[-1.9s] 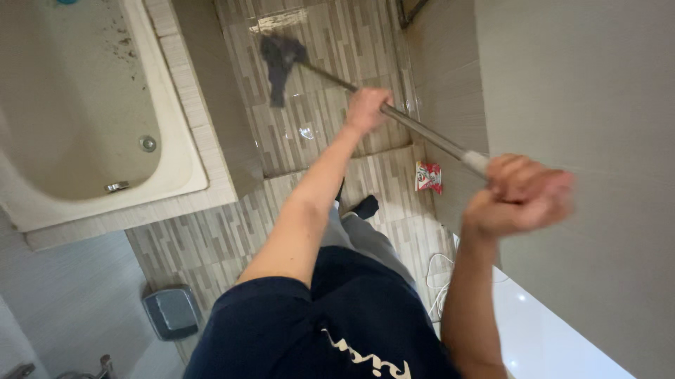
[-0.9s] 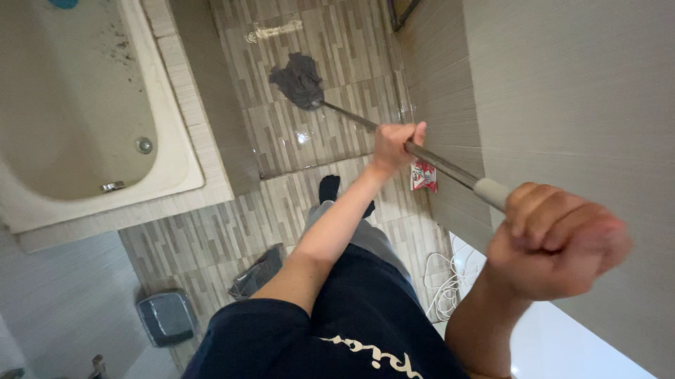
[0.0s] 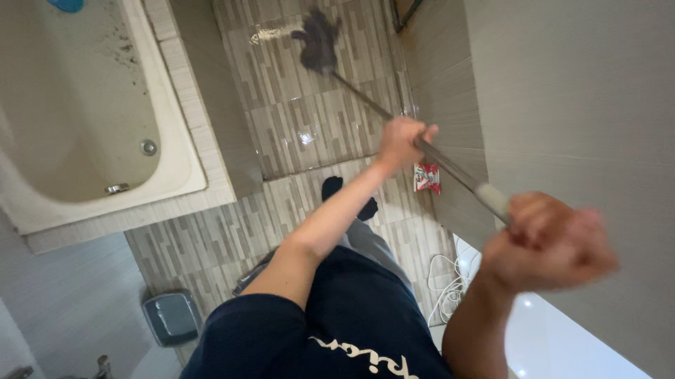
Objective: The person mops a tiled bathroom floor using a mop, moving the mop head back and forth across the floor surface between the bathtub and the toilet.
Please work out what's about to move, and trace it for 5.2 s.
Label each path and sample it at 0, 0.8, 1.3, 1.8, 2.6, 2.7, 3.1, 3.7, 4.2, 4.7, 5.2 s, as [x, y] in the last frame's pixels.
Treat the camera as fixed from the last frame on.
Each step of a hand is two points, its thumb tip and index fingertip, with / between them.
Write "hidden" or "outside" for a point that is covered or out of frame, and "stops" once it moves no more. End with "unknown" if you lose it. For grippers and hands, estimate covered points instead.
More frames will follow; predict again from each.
mop with gray head and metal handle: [386, 115] [377, 43] [406, 120] [408, 56] [476, 101] [474, 84] outside [460, 37] [462, 8] outside outside
left hand: [437, 131]/[414, 145] [399, 62]/[394, 70] [456, 141]/[431, 156] [429, 86]/[416, 93] [499, 113]/[474, 126] [499, 101]/[473, 114] [444, 38]/[431, 43] [502, 75]/[472, 91] [494, 58]/[477, 72] [425, 5]/outside [437, 19]/[439, 18]
right hand: [581, 226]/[572, 230] [424, 132]/[424, 158] [627, 242]/[615, 247] [471, 158]/[468, 172] outside outside/[667, 198] [499, 73]/[492, 91] outside outside [496, 4]/[475, 34] outside/[578, 27]

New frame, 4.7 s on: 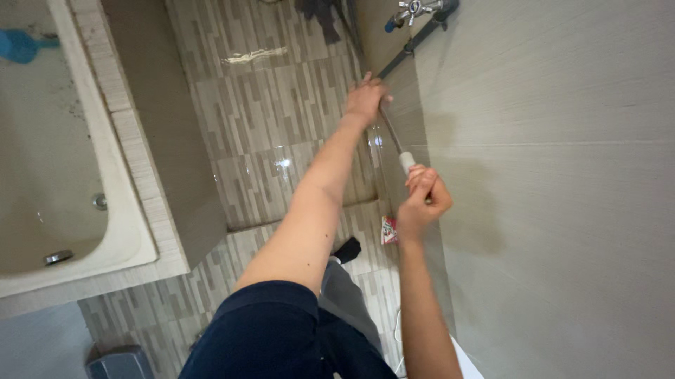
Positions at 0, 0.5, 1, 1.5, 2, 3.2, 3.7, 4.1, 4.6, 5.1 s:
mop with gray head and metal handle: [363, 72] [367, 96] [299, 127] [377, 113] [383, 109] [403, 136] [327, 186] [331, 189] [382, 162] [325, 162]
left hand: [388, 104]/[389, 93] [399, 119]/[402, 117] [340, 137]/[340, 130] [410, 125]/[408, 127] [424, 117]/[421, 112] [434, 149]/[430, 149] [360, 189]/[363, 184] [372, 184]/[370, 182] [415, 178]/[412, 175] [362, 169]/[367, 166]
right hand: [435, 170]/[416, 190] [545, 182]/[508, 209] [464, 155]/[444, 187] [553, 206]/[520, 237] [608, 162]/[561, 197] [572, 245]/[528, 269] [502, 259]/[476, 281] [492, 297]/[460, 314] [520, 295]/[488, 314] [516, 234]/[482, 254]

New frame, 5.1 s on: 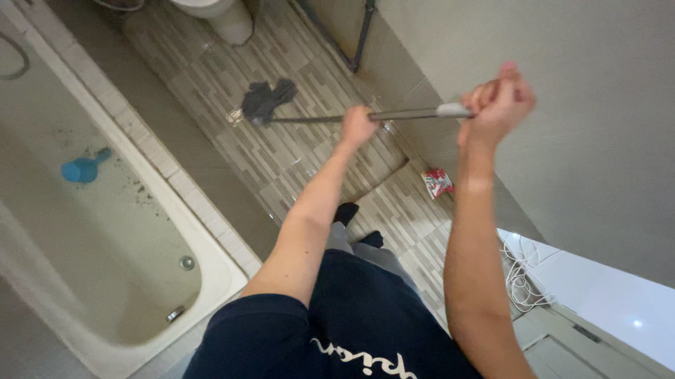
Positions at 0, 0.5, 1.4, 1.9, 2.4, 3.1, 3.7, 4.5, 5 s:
mop with gray head and metal handle: [337, 119] [365, 120] [337, 154] [377, 130] [415, 126] [364, 165] [441, 149] [366, 183] [443, 174]
left hand: [372, 121]/[375, 117] [396, 127]/[400, 121] [366, 161]/[368, 153] [410, 134]/[408, 135] [446, 139]/[444, 133] [395, 170]/[397, 160] [467, 162]/[470, 155] [394, 181]/[395, 176] [460, 174]/[462, 174]
right hand: [513, 64]/[496, 101] [538, 120]/[521, 151] [496, 135]/[486, 161] [564, 141]/[541, 176] [625, 164]/[591, 196] [538, 160]/[524, 186] [669, 223]/[629, 249] [537, 168]/[528, 192] [670, 246]/[634, 276]

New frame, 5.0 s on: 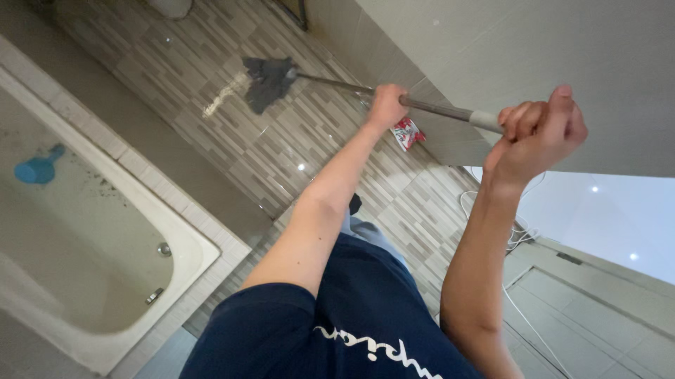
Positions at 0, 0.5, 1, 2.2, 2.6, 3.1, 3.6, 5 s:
mop with gray head and metal handle: [369, 91] [362, 104] [308, 132] [314, 139] [338, 149] [396, 141] [337, 180] [366, 189]
left hand: [401, 101]/[403, 101] [404, 111]/[401, 111] [349, 134]/[349, 133] [359, 142]/[359, 139] [383, 147]/[384, 143] [430, 148]/[429, 146] [372, 174]/[373, 171] [400, 182]/[402, 177]
right hand: [568, 87]/[543, 133] [589, 70]/[561, 117] [470, 94]/[462, 130] [503, 110]/[482, 135] [523, 150]/[505, 182] [592, 210]/[551, 233] [514, 170]/[498, 196] [567, 185]/[544, 211]

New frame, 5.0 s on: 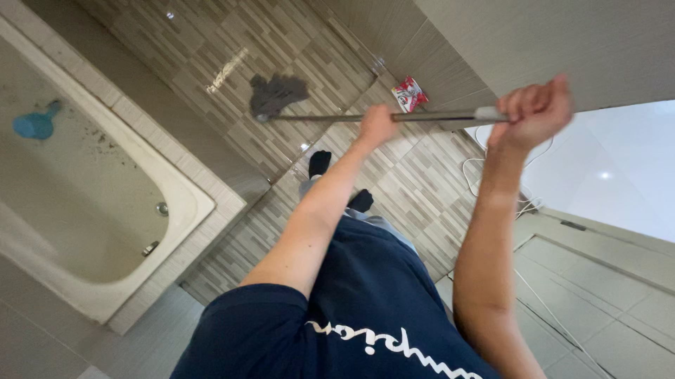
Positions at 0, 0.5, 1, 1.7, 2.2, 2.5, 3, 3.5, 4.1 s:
mop with gray head and metal handle: [358, 118] [378, 122] [433, 108] [347, 152] [405, 122] [422, 116] [383, 161] [430, 144] [444, 137]
left hand: [396, 121]/[398, 117] [411, 121]/[412, 119] [469, 123]/[468, 119] [384, 151]/[384, 151] [448, 132]/[453, 133] [464, 133]/[460, 134] [424, 156]/[421, 154] [473, 140]/[475, 138] [486, 134]/[480, 139]
right hand: [568, 81]/[542, 116] [591, 111]/[564, 138] outside/[625, 193] [540, 123]/[523, 152] [653, 171]/[611, 205] [651, 183]/[611, 213] [635, 127]/[603, 158] outside outside

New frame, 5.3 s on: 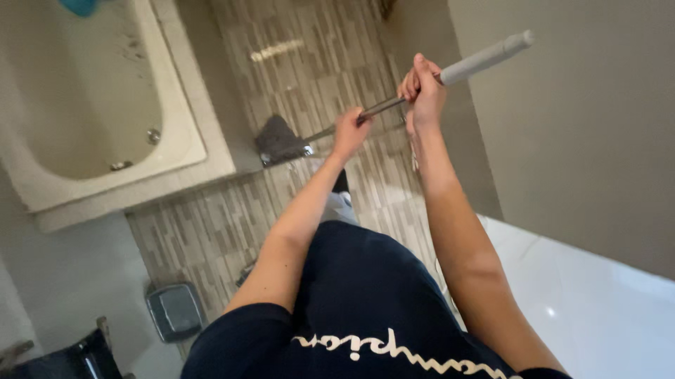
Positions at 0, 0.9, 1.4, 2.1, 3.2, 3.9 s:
mop with gray head and metal handle: [376, 109] [362, 35] outside [391, 5] outside [379, 6]
left hand: [369, 119]/[366, 119] [346, 60]/[346, 51] outside [376, 41]/[374, 39] outside [372, 20]/[367, 28]
right hand: [419, 59]/[420, 87] outside outside outside outside outside

